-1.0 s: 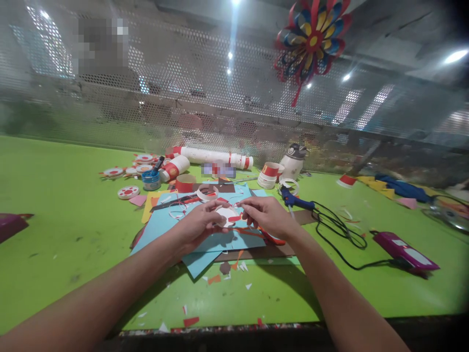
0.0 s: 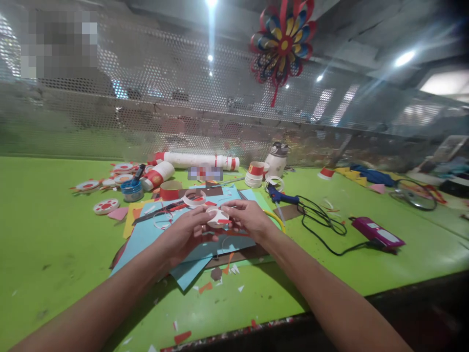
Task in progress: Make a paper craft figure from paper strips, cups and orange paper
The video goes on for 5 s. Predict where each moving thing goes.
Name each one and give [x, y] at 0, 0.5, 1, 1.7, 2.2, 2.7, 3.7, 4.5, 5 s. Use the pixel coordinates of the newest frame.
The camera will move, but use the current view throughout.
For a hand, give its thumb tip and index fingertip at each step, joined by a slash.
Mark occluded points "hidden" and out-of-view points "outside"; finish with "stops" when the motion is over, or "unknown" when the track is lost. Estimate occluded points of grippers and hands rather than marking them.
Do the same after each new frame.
white round paper cup base: [218, 218] [217, 213] [212, 211] [213, 212] [213, 211] [208, 208] [205, 214] stops
blue hot glue gun: [281, 197] [281, 197] [275, 193] [281, 182] [286, 177] [255, 173] [243, 208] [239, 209] [236, 208]
small red paper strip: [223, 222] [223, 218] [219, 217] [220, 218] [220, 217] [215, 213] [213, 219] hidden hidden
left hand: [220, 214]/[222, 211] [230, 223]/[223, 204] [225, 221]/[217, 202] [223, 225]/[218, 204] [223, 223]/[214, 202] [221, 220]/[212, 197] [213, 226]/[206, 208] stops
right hand: [220, 208]/[222, 209] [221, 203]/[223, 209] [263, 185]/[264, 185] [280, 190]/[280, 186] [288, 184]/[288, 181] [261, 184]/[258, 189] [249, 215]/[245, 211] [244, 217]/[241, 211] [242, 216]/[238, 208]

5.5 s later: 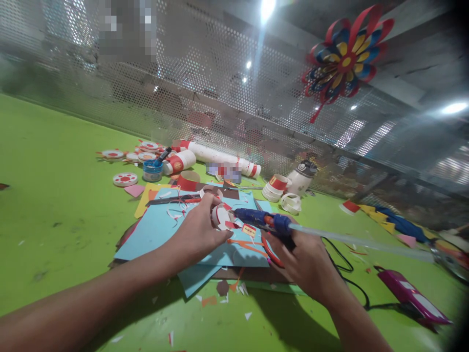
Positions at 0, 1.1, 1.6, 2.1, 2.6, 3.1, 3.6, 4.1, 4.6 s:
white round paper cup base: [223, 217] [222, 217] [223, 218] [224, 218] [223, 218] [222, 213] [224, 215] [230, 223] [229, 226]
blue hot glue gun: [265, 221] [263, 221] [264, 222] [266, 222] [274, 214] [270, 211] [264, 216] stops
small red paper strip: hidden hidden hidden hidden [231, 226] [230, 220] [232, 222] [237, 231] [240, 231]
left hand: [228, 231]/[223, 211] [228, 231]/[223, 212] [227, 232]/[223, 212] [227, 232]/[224, 213] [228, 231]/[223, 210] [232, 225]/[220, 205] [236, 229]/[224, 205] [243, 236]/[232, 211] [242, 242]/[233, 214]
right hand: [270, 232]/[266, 221] [269, 234]/[265, 223] [267, 234]/[265, 233] [269, 232]/[267, 229] [277, 224]/[278, 226] [272, 218]/[271, 208] [274, 214]/[272, 208] [238, 232]/[240, 241] [243, 231]/[244, 247]

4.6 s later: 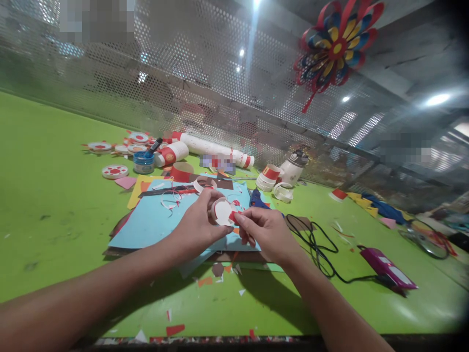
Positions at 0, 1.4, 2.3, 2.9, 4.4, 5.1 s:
white round paper cup base: [222, 212] [227, 223] stops
left hand: [235, 226]/[226, 201] [231, 238]/[232, 214] [229, 241]/[232, 218] stops
right hand: [235, 215]/[237, 231] [241, 219]/[246, 229] [240, 221]/[245, 231] [239, 220]/[242, 227] [243, 217]/[242, 222] [241, 220]/[245, 226]

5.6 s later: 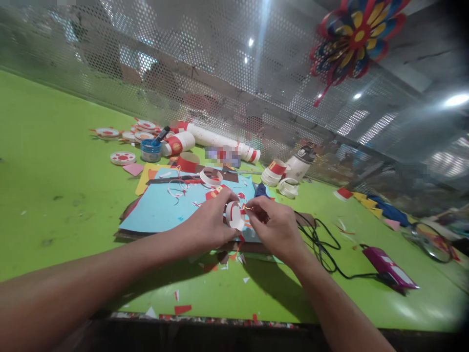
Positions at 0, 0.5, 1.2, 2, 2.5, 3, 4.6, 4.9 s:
white round paper cup base: [234, 215] [235, 215] [234, 209] [234, 209] [234, 213] [227, 215] hidden [223, 212]
small red paper strip: [243, 210] [243, 210] [245, 206] [246, 206] [245, 207] [238, 211] hidden [233, 209]
left hand: [236, 231]/[239, 209] [236, 230]/[240, 206] [240, 226]/[238, 201] [237, 226]/[237, 201] [245, 204]/[236, 201] [235, 212]/[231, 201] unknown
right hand: [250, 213]/[246, 209] [247, 212]/[244, 213] [251, 206]/[250, 214] [251, 208]/[249, 215] [248, 211]/[246, 218] [243, 215]/[240, 221] [258, 206]/[258, 215] [250, 208]/[252, 213]

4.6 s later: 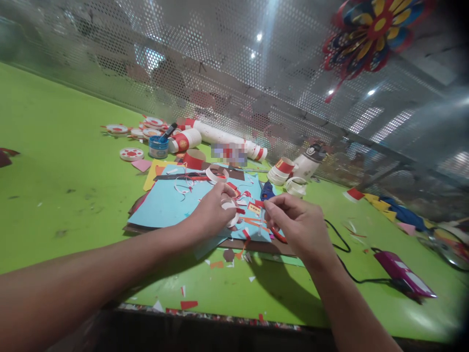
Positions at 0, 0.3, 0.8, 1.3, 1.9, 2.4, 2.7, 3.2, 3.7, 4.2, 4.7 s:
white round paper cup base: hidden [230, 210] [231, 209] [234, 211] [233, 208] [237, 213] [237, 213] [235, 212] [238, 211] [250, 202] [255, 188]
blue hot glue gun: [267, 192] [267, 192] [267, 192] [267, 192] [267, 192] [267, 192] [267, 192] [267, 192] [267, 192] [267, 192] [293, 194]
small red paper strip: hidden [240, 207] hidden hidden hidden hidden hidden hidden hidden hidden [270, 193]
right hand: [267, 204]/[266, 214] [258, 206]/[260, 211] [253, 210]/[255, 218] [259, 203]/[256, 210] [263, 197]/[260, 203] [250, 207]/[250, 213] [250, 208]/[251, 216] [248, 209]/[248, 212] [249, 210]/[247, 215] [258, 204]/[257, 211] [288, 189]/[282, 193]

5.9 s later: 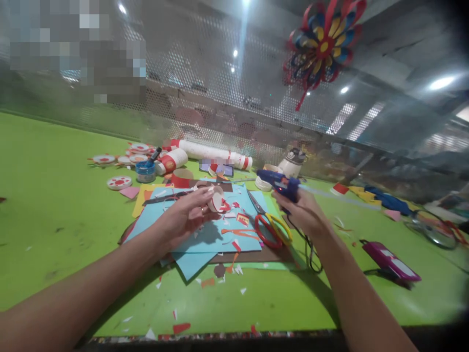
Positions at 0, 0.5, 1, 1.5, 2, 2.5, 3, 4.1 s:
blue hot glue gun: [279, 183] [261, 209] [256, 209] [257, 208] [262, 205] [267, 205] [259, 209] [251, 207]
right hand: [274, 194]/[274, 196] [260, 222]/[257, 226] [256, 222]/[265, 237] [255, 221]/[256, 226] [260, 219]/[259, 220] [268, 213]/[268, 208] [255, 214]/[254, 214] [250, 211]/[247, 217]

